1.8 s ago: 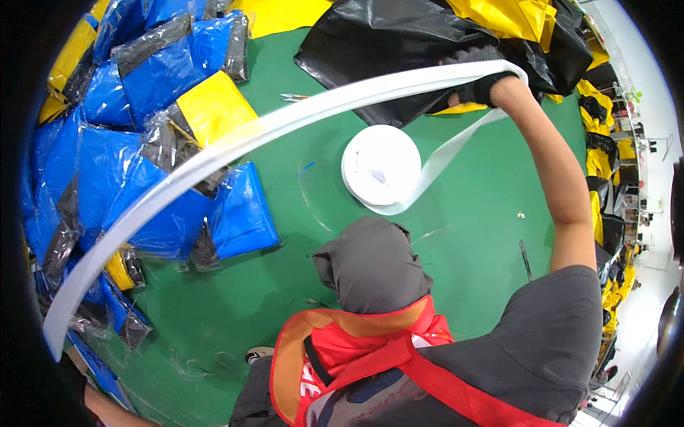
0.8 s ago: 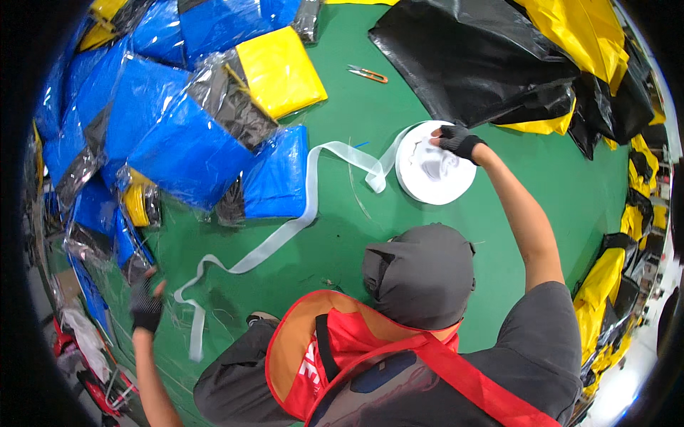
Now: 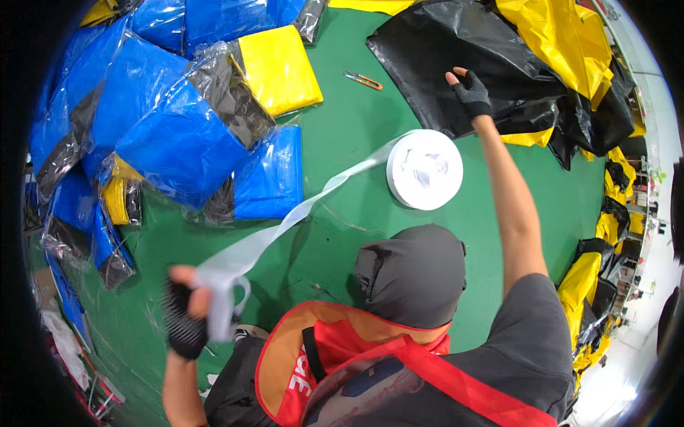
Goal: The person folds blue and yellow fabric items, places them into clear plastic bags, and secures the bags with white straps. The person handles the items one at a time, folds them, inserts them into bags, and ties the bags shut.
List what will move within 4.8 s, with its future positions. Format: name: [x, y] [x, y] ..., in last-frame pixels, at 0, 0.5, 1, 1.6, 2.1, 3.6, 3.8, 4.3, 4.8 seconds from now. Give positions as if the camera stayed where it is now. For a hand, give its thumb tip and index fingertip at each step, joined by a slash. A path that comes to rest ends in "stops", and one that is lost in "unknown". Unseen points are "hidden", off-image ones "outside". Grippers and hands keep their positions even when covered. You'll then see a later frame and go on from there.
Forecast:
white strap roll: [424, 169] [424, 169] [424, 169] [428, 169] [428, 169] [471, 168] [466, 168] stops
length of white strap: [286, 222] [323, 247] [244, 131] [316, 231] [316, 231] [260, 250] [251, 256] [233, 252] [230, 271]
left hand: [205, 292]/[194, 280] [216, 348]/[223, 280] [131, 224]/[137, 219] [314, 209]/[321, 194] [408, 176]/[417, 164] [458, 209]/[454, 193] [372, 215]/[368, 206] [211, 323]/[212, 316] [144, 332]/[141, 323]
right hand: [447, 76]/[455, 69] [507, 93]/[509, 89] outside [421, 171]/[442, 160] [417, 176]/[431, 161] [469, 166]/[471, 146] [469, 164]/[472, 142] [344, 228]/[348, 222] [324, 253]/[306, 234]

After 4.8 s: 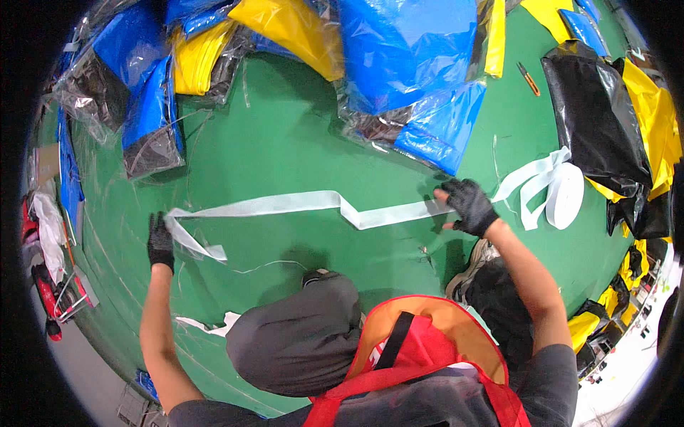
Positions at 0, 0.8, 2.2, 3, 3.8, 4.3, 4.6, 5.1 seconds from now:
length of white strap: [331, 200] [362, 179] [309, 190] [250, 230] stops
bagged blue and grey tarp: [408, 48] [435, 38] [460, 192] [332, 209] [309, 206] hidden hidden hidden
bagged blue and grey tarp: [425, 128] [425, 128] [425, 128] [427, 110] [411, 228] [324, 196] [329, 184] [334, 180]
left hand: [162, 234]/[162, 222] [348, 206]/[342, 175] [300, 199]/[293, 184] [360, 226]/[352, 194] [295, 224]/[325, 203] [295, 221]/[259, 194] [305, 219]/[284, 193] [298, 220]/[294, 191]
right hand: [447, 220]/[442, 195] [477, 64]/[450, 54] [453, 173]/[424, 165] [428, 153]/[464, 153] [450, 211]/[439, 178] [351, 204]/[379, 159] [353, 223]/[360, 195] [381, 221]/[378, 187]

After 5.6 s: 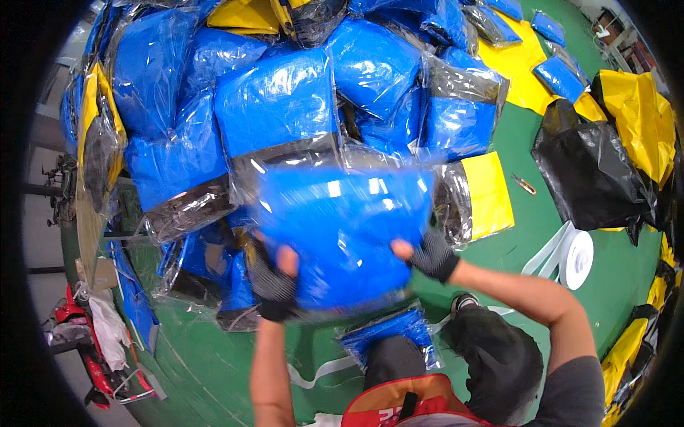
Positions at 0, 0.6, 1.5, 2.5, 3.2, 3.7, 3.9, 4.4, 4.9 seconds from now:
bagged blue and grey tarp: [342, 237] [341, 280] [437, 258] [387, 373] [392, 366] [394, 348] [391, 343] [326, 374] [326, 374]
bagged blue and grey tarp: [278, 112] [320, 202] [366, 209] hidden hidden hidden hidden hidden hidden
bagged blue and grey tarp: [182, 171] [182, 171] [182, 171] [182, 171] [182, 171] [182, 171] [182, 171] [182, 171] [286, 293]
left hand: [294, 252]/[261, 229] [271, 215]/[264, 201] [433, 292]/[391, 265] [334, 357]/[338, 342] [374, 382]/[364, 363] [403, 338]/[381, 317] [401, 337]/[381, 316] [294, 294]/[286, 287] [239, 327]/[232, 312]
right hand: [392, 246]/[392, 216] [386, 164]/[375, 158] [457, 230]/[452, 207] [402, 342]/[391, 317] [422, 374]/[412, 353] [429, 363]/[419, 351] [429, 355]/[422, 345] [387, 264]/[388, 265] [323, 167]/[299, 202]

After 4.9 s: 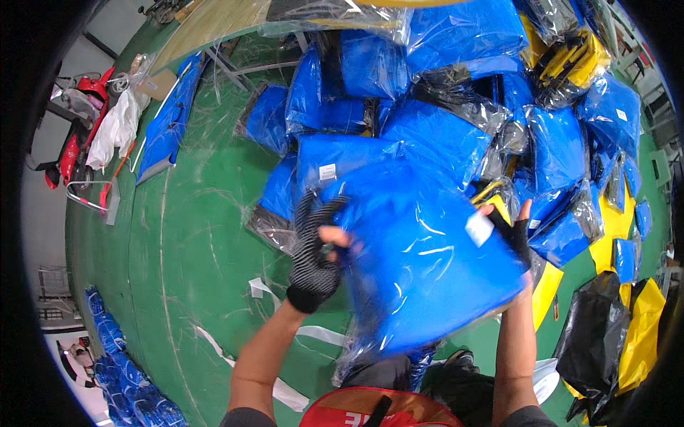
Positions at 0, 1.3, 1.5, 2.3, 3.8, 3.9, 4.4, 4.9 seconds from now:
bagged blue and grey tarp: [427, 256] [400, 302] [378, 349] [357, 351] [409, 345] stops
bagged blue and grey tarp: hidden hidden hidden hidden [550, 231] [549, 231] [552, 234] [402, 366]
left hand: [343, 250]/[340, 228] [333, 282]/[332, 269] [307, 340]/[316, 331] [326, 370]/[320, 362] [451, 242]/[440, 233] [450, 209]/[439, 199] [491, 186]/[462, 175] [299, 371]/[295, 354]
right hand: [523, 195]/[479, 198] [463, 318]/[451, 278] [447, 382]/[443, 339] [392, 386]/[393, 361] [526, 269]/[529, 263] [523, 270]/[528, 264] [538, 235]/[530, 223] [475, 402]/[472, 350]

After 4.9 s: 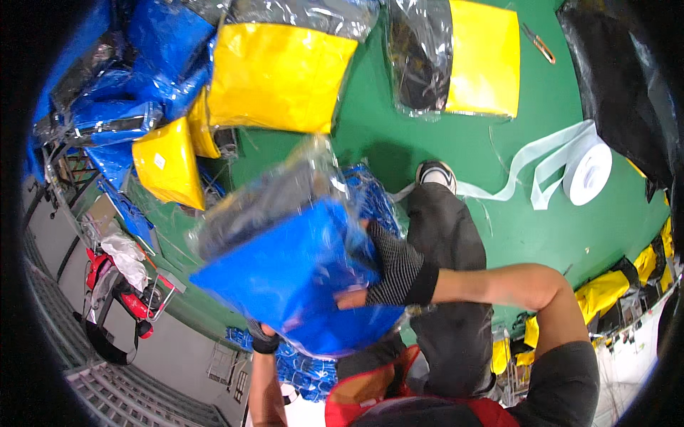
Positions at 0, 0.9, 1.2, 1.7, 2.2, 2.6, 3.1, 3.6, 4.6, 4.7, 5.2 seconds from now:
bagged blue and grey tarp: [299, 262] [331, 233] [330, 213] [340, 216] stops
bagged blue and grey tarp: hidden hidden hidden hidden outside outside outside [457, 141] [301, 39] [261, 55] [320, 4]
bagged blue and grey tarp: hidden hidden hidden hidden hidden hidden outside outside outside outside [238, 81]
left hand: [264, 297]/[263, 281] [342, 250]/[317, 213] [346, 221]/[327, 189] [293, 146]/[276, 119] outside outside [293, 3]/[320, 4] [361, 158]/[352, 101] [224, 77]/[249, 54] [178, 56]/[204, 25] outside
right hand: [344, 314]/[340, 217] [378, 259]/[371, 228] [376, 234]/[375, 212] [339, 94]/[341, 88] unknown

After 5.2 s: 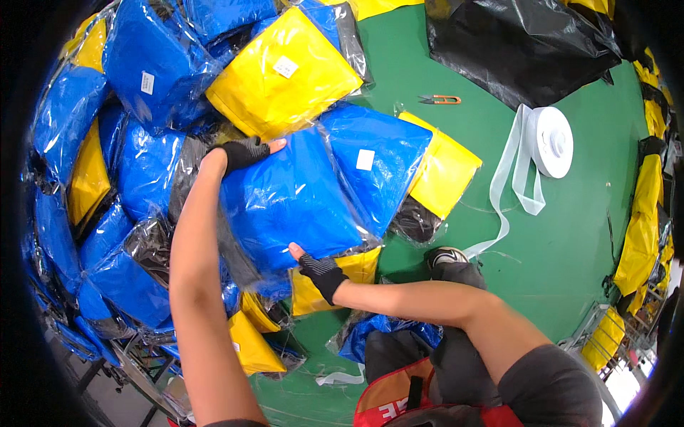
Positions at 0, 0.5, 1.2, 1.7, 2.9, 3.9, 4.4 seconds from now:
length of white strap: [342, 378] [342, 378] [342, 378] [342, 378] [342, 378] [360, 373] [357, 390]
bagged blue and grey tarp: [291, 208] [321, 252] [314, 335] [395, 358] [382, 323] [377, 340] [377, 340]
bagged blue and grey tarp: [273, 280] [329, 318] [401, 398] [374, 331] hidden hidden hidden
left hand: [283, 144]/[267, 139] [270, 269]/[281, 260] [304, 399]/[302, 379] [408, 383]/[396, 374] [384, 325]/[357, 314] [356, 353]/[369, 345] [321, 397]/[328, 392]
right hand: [289, 250]/[294, 249] [352, 256]/[365, 224] [356, 374]/[333, 298] [421, 362]/[415, 317] [399, 335]/[415, 302] [432, 247]/[428, 249] [457, 248]/[459, 260]

